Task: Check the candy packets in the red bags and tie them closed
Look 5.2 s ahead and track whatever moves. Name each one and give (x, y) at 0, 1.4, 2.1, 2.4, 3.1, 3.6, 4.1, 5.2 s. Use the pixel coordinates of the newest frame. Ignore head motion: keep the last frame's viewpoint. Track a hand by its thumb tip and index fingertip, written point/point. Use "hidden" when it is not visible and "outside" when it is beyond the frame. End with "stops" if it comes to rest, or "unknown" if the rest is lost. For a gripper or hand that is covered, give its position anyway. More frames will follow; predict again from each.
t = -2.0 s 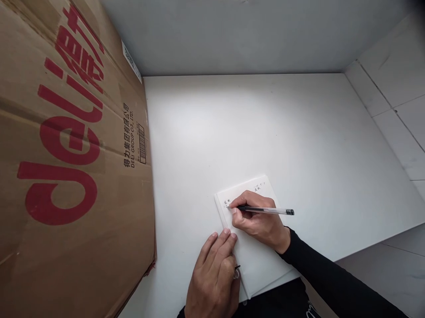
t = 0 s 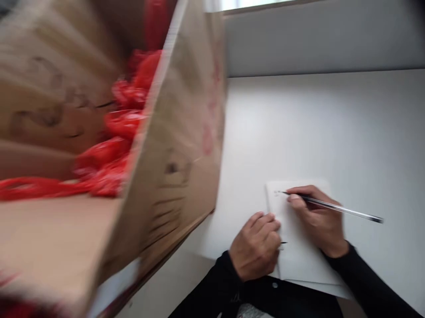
black and clear gel pen: (330, 206) (312, 201) (309, 200) (323, 198) (338, 238) (368, 280) (324, 219) (374, 240)
small pen cap: (282, 245) (278, 235) (276, 234) (274, 233) (278, 237) (313, 278) (299, 221) (331, 238)
left hand: (278, 246)/(282, 242) (271, 234)/(280, 237) (269, 232)/(280, 232) (273, 241)/(282, 230) (281, 241)/(287, 241) (316, 288)/(318, 285) (293, 228)/(300, 233) (345, 231)/(313, 223)
right hand: (292, 196)/(289, 194) (284, 195)/(280, 195) (283, 196)/(279, 197) (292, 191)/(287, 193) (305, 238)/(299, 244) (359, 294)/(320, 274) (320, 208)/(277, 200) (389, 217)/(308, 217)

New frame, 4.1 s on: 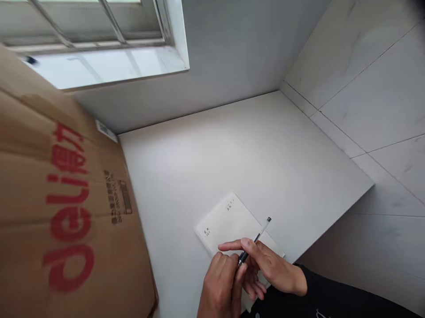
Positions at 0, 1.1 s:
black and clear gel pen: (254, 242) (267, 267)
small pen cap: (241, 260) (243, 297)
left hand: (241, 269)/(247, 271) (238, 299)/(239, 272)
right hand: (245, 239)/(221, 247) (260, 250)/(226, 282)

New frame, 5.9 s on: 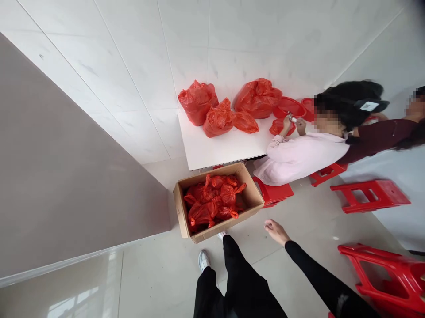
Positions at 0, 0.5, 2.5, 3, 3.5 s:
right hand: (262, 224)/(263, 222) (231, 193)/(232, 188) (237, 196)/(239, 192) (238, 202)/(240, 201) (237, 201)/(238, 199)

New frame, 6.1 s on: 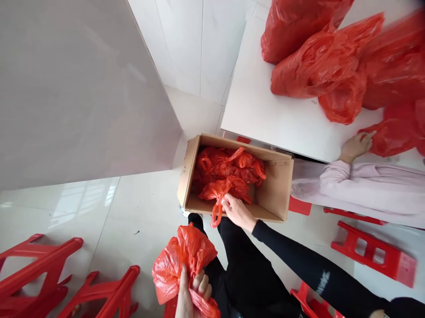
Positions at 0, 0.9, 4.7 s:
bunch of tied red plastic bags: (183, 263) (182, 254) hidden
left hand: (190, 261)/(192, 283) (191, 250)/(194, 270) unknown
right hand: (223, 201)/(222, 206) (227, 182)/(229, 176) (226, 192)/(226, 183)

